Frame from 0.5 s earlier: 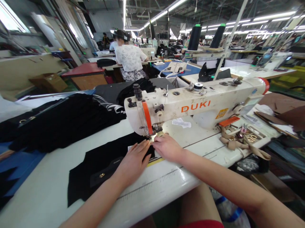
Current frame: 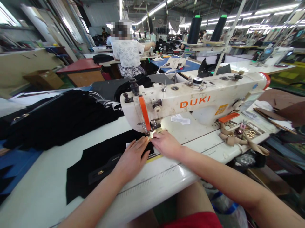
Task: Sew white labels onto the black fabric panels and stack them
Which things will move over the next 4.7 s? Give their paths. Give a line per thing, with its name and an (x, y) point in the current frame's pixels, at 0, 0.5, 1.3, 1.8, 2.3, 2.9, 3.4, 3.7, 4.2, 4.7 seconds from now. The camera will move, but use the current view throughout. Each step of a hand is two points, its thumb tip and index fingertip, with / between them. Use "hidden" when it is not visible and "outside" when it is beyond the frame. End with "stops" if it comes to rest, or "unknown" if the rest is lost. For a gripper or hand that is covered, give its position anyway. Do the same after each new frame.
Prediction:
black fabric panel: (102, 165) (102, 163) (92, 179) outside (22, 116) stops
black fabric panel: hidden hidden outside outside outside hidden hidden hidden hidden (50, 215)
white label: (132, 144) (132, 143) (126, 154) outside hidden hidden hidden hidden hidden hidden
left hand: (148, 151)/(149, 141) (148, 148)/(148, 138) (110, 191)/(106, 164) outside outside outside outside unknown
right hand: (153, 143)/(152, 144) (153, 143)/(153, 144) (155, 147)/(153, 149) (154, 148)/(151, 151) (155, 150)/(151, 153) (155, 151)/(152, 154) (155, 151)/(152, 153) (155, 151)/(152, 153) (155, 151)/(151, 153) (159, 146)/(157, 149)

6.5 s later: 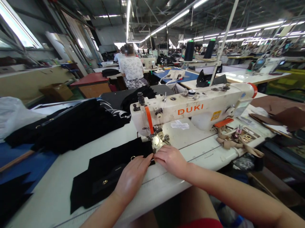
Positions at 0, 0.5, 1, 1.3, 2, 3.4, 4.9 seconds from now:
black fabric panel: (111, 172) (110, 171) (111, 172) (110, 172) (109, 171) (111, 167) (105, 178)
white label: (153, 156) (147, 152) (149, 150) (150, 149) (149, 149) (138, 148) (140, 151)
left hand: (146, 164)/(152, 155) (142, 156)/(147, 154) (147, 154)/(150, 155) (147, 153)/(152, 153) (148, 153)/(152, 154) (152, 152)/(153, 145) (145, 162)/(145, 150)
right hand: (154, 159)/(155, 160) (153, 168)/(151, 164) (154, 167)/(151, 164) (154, 167)/(151, 164) (154, 166)/(151, 164) (155, 147)/(155, 148) (157, 148)/(157, 150)

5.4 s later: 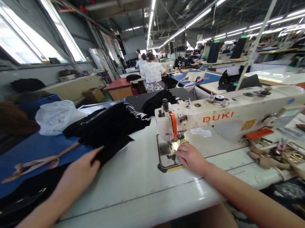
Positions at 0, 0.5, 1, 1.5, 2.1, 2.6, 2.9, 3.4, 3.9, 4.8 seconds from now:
black fabric panel: (102, 155) (94, 121) (90, 120) stops
black fabric panel: (30, 195) (30, 195) outside outside (85, 186) (135, 167) stops
white label: hidden hidden hidden hidden hidden (198, 130) (199, 130) (199, 131) (167, 163) (168, 152)
left hand: (96, 160)/(100, 151) (107, 122)/(102, 114) (38, 200)/(36, 190) outside/(43, 204) (119, 175)/(125, 169) (162, 167)/(164, 164) (165, 166)/(167, 163) (166, 169)/(164, 159) (162, 165)/(167, 159) (165, 155)/(168, 155)
right hand: (177, 154)/(175, 156) (178, 154)/(175, 157) (178, 158)/(174, 159) (178, 158)/(174, 159) (177, 156)/(174, 158) (203, 132)/(202, 133) (204, 132)/(203, 135) (200, 138)/(199, 140) (171, 163)/(171, 165) (174, 170)/(171, 168)

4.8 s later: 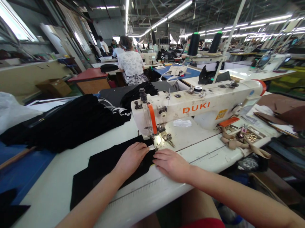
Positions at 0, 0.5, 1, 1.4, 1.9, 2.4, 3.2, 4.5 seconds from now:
black fabric panel: (112, 170) (112, 169) (111, 169) (111, 168) (111, 170) (111, 168) (110, 166) (111, 161)
white label: (150, 148) (152, 147) (152, 147) (152, 147) (152, 147) (144, 146) (146, 144) (147, 142)
left hand: (146, 151)/(150, 151) (149, 150)/(152, 152) (148, 151)/(154, 151) (148, 152)/(154, 150) (149, 154)/(154, 151) (151, 155)/(153, 146) (152, 153)/(154, 144) (151, 147)/(152, 140)
right hand: (156, 165)/(153, 163) (156, 166)/(154, 164) (156, 165)/(154, 164) (157, 165)/(154, 164) (157, 163)/(154, 162) (155, 148)/(156, 148) (157, 145)/(157, 147) (159, 146)/(160, 148)

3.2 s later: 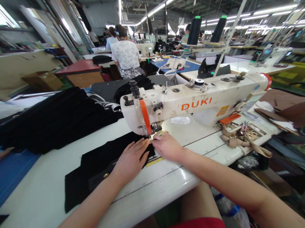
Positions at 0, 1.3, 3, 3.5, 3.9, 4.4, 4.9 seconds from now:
black fabric panel: (102, 167) (103, 162) (17, 119) stops
black fabric panel: hidden hidden hidden hidden hidden outside (90, 183)
white label: (142, 142) (142, 141) (52, 96) (52, 96) (52, 96) (52, 96) hidden
left hand: (147, 153)/(150, 143) (146, 146)/(147, 138) unknown
right hand: (153, 145)/(153, 146) (155, 146)/(156, 147) (156, 152)/(152, 153) (156, 154)/(153, 153) (156, 153)/(153, 153) (155, 151)/(152, 154) (183, 122)/(182, 122)

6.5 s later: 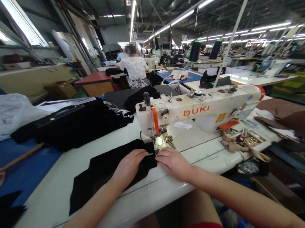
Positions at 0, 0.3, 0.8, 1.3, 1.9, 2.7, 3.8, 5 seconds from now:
black fabric panel: (112, 174) (111, 174) (111, 173) (111, 173) (111, 173) (111, 172) (118, 163) (86, 193)
white label: (150, 155) (151, 155) (151, 151) (151, 152) (150, 152) (142, 155) (144, 146) (125, 170)
left hand: (137, 157)/(148, 153) (142, 158)/(149, 155) (144, 156)/(151, 155) (147, 158)/(151, 157) (147, 158)/(152, 156) (148, 161)/(152, 155) (153, 152)/(156, 145) (97, 199)/(109, 180)
right hand: (159, 162)/(155, 162) (157, 169)/(153, 166) (158, 169)/(154, 166) (158, 168)/(154, 166) (157, 161)/(154, 159) (156, 158)/(155, 157) (159, 148)/(158, 148) (161, 151)/(160, 154)

